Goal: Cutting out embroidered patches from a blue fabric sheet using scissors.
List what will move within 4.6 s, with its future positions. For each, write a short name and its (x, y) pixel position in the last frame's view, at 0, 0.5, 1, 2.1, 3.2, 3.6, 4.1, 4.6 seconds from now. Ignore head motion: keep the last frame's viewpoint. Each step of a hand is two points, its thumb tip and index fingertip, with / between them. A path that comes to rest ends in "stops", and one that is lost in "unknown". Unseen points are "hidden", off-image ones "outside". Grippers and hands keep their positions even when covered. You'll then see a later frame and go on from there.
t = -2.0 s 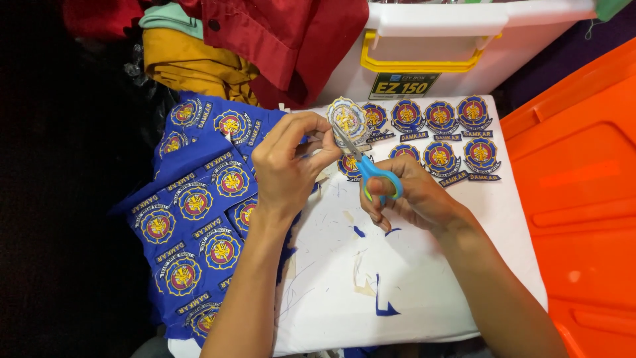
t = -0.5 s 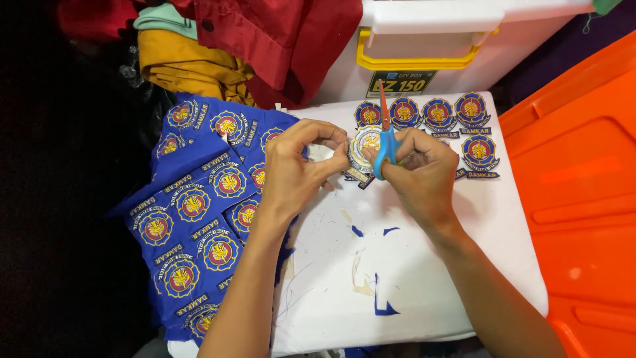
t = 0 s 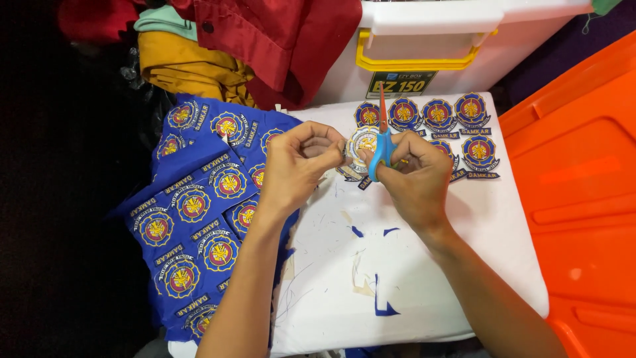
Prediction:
blue-handled scissors: (384, 136) (359, 166) (358, 168) (400, 123) (407, 121) (407, 118) (412, 116) (405, 121)
embroidered DAMKAR patch: (363, 151) (344, 126) (346, 127) (369, 149) (378, 148) (373, 145) (372, 148) (366, 141)
left hand: (345, 149)/(342, 142) (321, 132)/(320, 126) (323, 131)/(321, 124) (345, 157)/(346, 146) (362, 159)/(356, 141) (362, 148)/(366, 145) (349, 138)/(352, 139) (353, 150)/(347, 127)
right hand: (365, 154)/(387, 168) (357, 192)/(367, 208) (357, 185)/(369, 212) (377, 148)/(403, 157) (382, 143)/(407, 152) (381, 140)/(406, 151) (383, 141)/(405, 152) (376, 146)/(400, 155)

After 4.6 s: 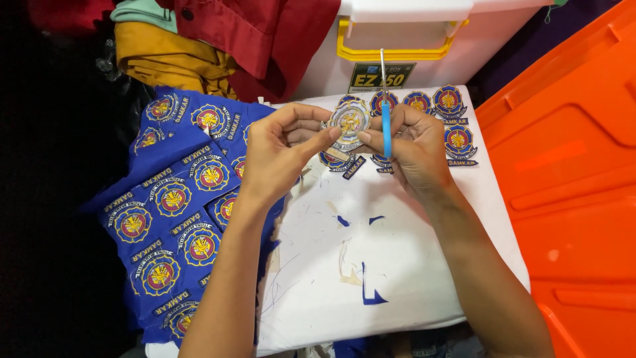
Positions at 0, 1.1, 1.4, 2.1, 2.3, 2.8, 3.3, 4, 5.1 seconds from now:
blue-handled scissors: (386, 106) (383, 112) (382, 113) (386, 108) (386, 108) (385, 107) (389, 105) (383, 112) (370, 120)
embroidered DAMKAR patch: (348, 126) (349, 137) (348, 138) (347, 133) (346, 133) (342, 130) (343, 138) (344, 149) (338, 149)
left hand: (336, 135)/(329, 114) (341, 148)/(338, 138) (339, 147)/(336, 140) (339, 142)/(338, 135) (336, 144)/(337, 136) (334, 137)/(332, 135) (339, 136)/(338, 116) (341, 147)/(341, 123) (329, 149)/(331, 129)
right hand: (359, 131)/(382, 140) (361, 136)/(390, 141) (360, 137)/(388, 140) (361, 132)/(387, 140) (364, 131)/(390, 139) (361, 133)/(384, 139) (362, 132)/(387, 137) (357, 138)/(386, 142) (349, 148)/(378, 149)

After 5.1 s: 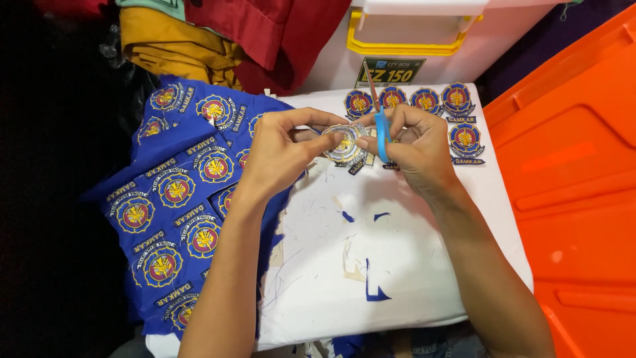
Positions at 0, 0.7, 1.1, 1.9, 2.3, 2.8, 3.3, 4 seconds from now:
embroidered DAMKAR patch: (346, 143) (343, 146) (344, 144) (348, 135) (346, 130) (347, 129) (348, 135) (343, 138)
right hand: (357, 142)/(386, 144) (362, 140)/(388, 142) (359, 141)/(386, 142) (365, 133)/(393, 137) (364, 134)/(392, 137) (364, 135)/(390, 139) (359, 139)/(388, 142) (357, 143)/(383, 145)

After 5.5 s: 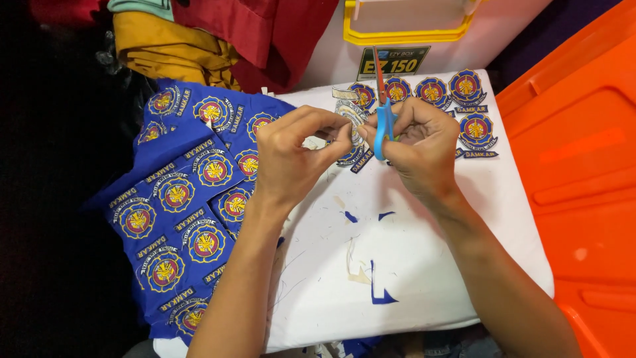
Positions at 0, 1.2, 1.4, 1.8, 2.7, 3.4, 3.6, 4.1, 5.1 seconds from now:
blue-handled scissors: (384, 106) (398, 93) (397, 93) (410, 85) (395, 92) (406, 86) (407, 89) (414, 81) (380, 154)
embroidered DAMKAR patch: (350, 123) (354, 135) (353, 135) (343, 125) (339, 137) (356, 111) (362, 109) (345, 93) (290, 121)
left hand: (348, 125)/(348, 124) (346, 134)/(346, 113) (347, 134)/(346, 111) (335, 122)/(329, 99) (333, 115)/(334, 106) (337, 130)/(355, 126) (331, 121)/(352, 115) (337, 125)/(335, 102) (304, 114)/(298, 123)
right hand: (362, 130)/(390, 137) (367, 120)/(400, 127) (367, 121)/(400, 129) (374, 112)/(400, 127) (365, 125)/(386, 133) (375, 119)/(388, 117) (374, 121)/(408, 126) (381, 114)/(391, 120) (391, 198)/(396, 189)

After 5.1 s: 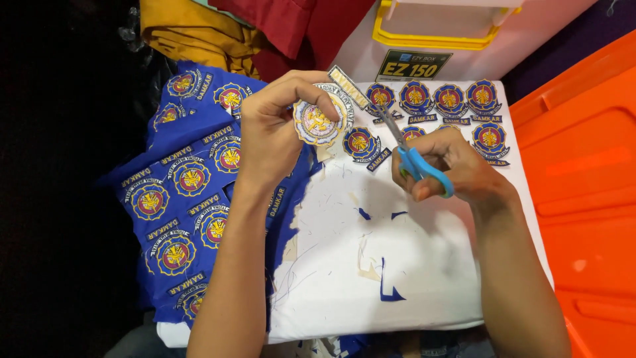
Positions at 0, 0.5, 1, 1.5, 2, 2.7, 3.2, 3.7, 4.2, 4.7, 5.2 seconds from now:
blue-handled scissors: (407, 152) (444, 96) (441, 91) (433, 94) (431, 95) (428, 97) (427, 97) (429, 96) (438, 90) (449, 87) (435, 95)
embroidered DAMKAR patch: (325, 112) (351, 124) (367, 128) (359, 125) (359, 128) (357, 129) (356, 129) (357, 128) (364, 115) (372, 113) (364, 129)
left hand: (338, 106)/(334, 114) (340, 123)/(361, 114) (354, 93)/(368, 85) (383, 136)/(376, 97) (382, 141)/(379, 96) (379, 144)/(377, 103) (384, 142)/(378, 112) (383, 143)/(377, 110) (383, 149)/(379, 111) (377, 123)/(372, 103) (384, 128)/(381, 93)
right hand: (418, 196)/(417, 188) (408, 131)/(395, 124) (404, 119)/(417, 119) (396, 124)/(415, 125) (395, 125)/(417, 127) (392, 127)/(426, 133) (390, 127)/(428, 133) (392, 126)/(431, 131) (401, 119)/(423, 126) (411, 115)/(409, 109) (398, 123)/(424, 126)

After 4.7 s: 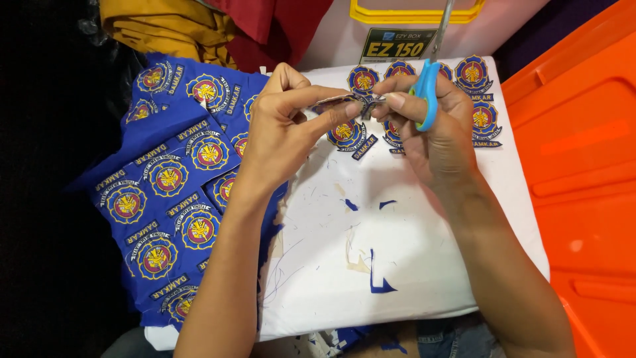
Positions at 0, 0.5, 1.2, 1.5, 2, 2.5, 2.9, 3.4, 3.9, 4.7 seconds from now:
blue-handled scissors: (430, 68) (416, 76) (410, 78) (410, 77) (369, 126) (368, 118) (368, 114) (366, 116) (413, 77) (447, 57)
embroidered DAMKAR patch: (350, 100) (342, 118) (347, 135) (347, 134) (316, 98) (321, 97) (319, 95) (320, 95) (332, 100) (372, 89)
left hand: (355, 110)/(348, 89) (361, 116)/(356, 77) (362, 110)/(360, 111) (360, 111)/(359, 112) (320, 69)/(321, 66) (321, 68)/(322, 63) (321, 65)/(320, 61) (321, 65)/(321, 61) (332, 75)/(336, 69) (389, 208)/(353, 215)
right hand: (391, 100)/(389, 93) (379, 109)/(407, 110) (374, 112)/(411, 116) (374, 109)/(398, 111) (375, 151)/(383, 175) (377, 137)/(382, 170) (376, 133)/(382, 166) (369, 138)/(381, 168) (383, 110)/(393, 124) (407, 85)/(426, 98)

